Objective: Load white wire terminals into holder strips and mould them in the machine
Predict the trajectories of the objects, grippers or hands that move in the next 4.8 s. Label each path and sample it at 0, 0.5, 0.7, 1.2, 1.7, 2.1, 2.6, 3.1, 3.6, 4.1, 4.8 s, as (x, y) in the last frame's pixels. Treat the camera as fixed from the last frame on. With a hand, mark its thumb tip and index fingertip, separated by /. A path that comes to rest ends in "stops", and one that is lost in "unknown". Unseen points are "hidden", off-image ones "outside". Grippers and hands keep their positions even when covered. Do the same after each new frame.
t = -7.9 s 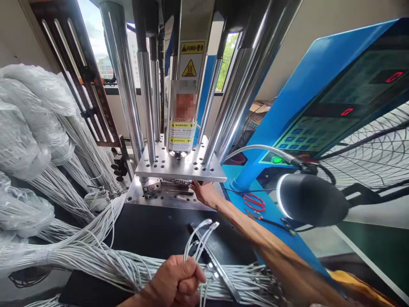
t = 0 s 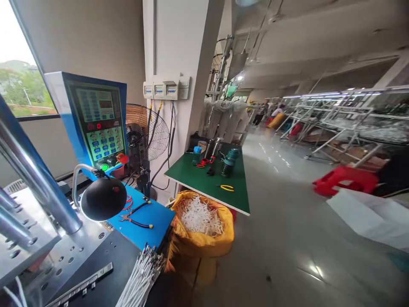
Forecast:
metal holder strip: (80, 286) (80, 286) (80, 286) (80, 286) (80, 286) (80, 286) (80, 286) (80, 286) (80, 286) (75, 301) outside

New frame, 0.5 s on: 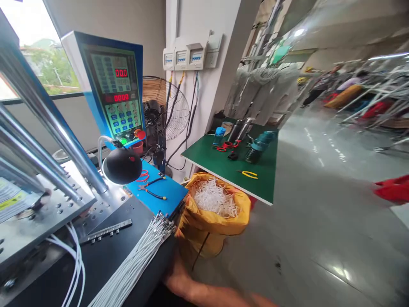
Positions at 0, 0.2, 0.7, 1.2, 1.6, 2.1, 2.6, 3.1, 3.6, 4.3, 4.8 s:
metal holder strip: (107, 230) (107, 230) (107, 230) (107, 230) (107, 230) (107, 230) (107, 230) (107, 230) (103, 241) (92, 268) (84, 279)
small bunch of white wires: hidden hidden outside (93, 284) (88, 286) (72, 273) outside outside outside outside outside

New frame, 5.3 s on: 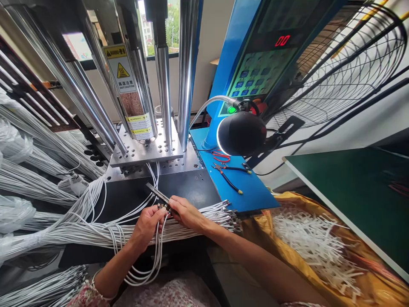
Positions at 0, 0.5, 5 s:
metal holder strip: (162, 197) (163, 195) (192, 206)
small bunch of white wires: (159, 237) (158, 234) (178, 227)
left hand: (167, 207)/(166, 218) (155, 201)/(158, 208) unknown
right hand: (169, 201)/(173, 212) (171, 199)/(175, 209) (163, 168)/(164, 171)

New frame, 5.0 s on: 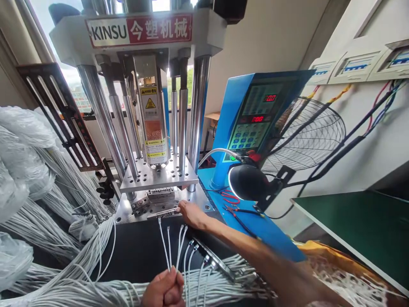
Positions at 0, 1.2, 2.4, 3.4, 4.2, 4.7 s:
metal holder strip: (164, 213) (199, 223) stops
small bunch of white wires: hidden (186, 270) (192, 269) (191, 267) (193, 266) (197, 275)
right hand: (178, 209)/(180, 212) (188, 234)/(185, 248) (190, 233)/(186, 240) (184, 232)/(181, 239) (186, 232)/(186, 238) (184, 245)/(183, 254)

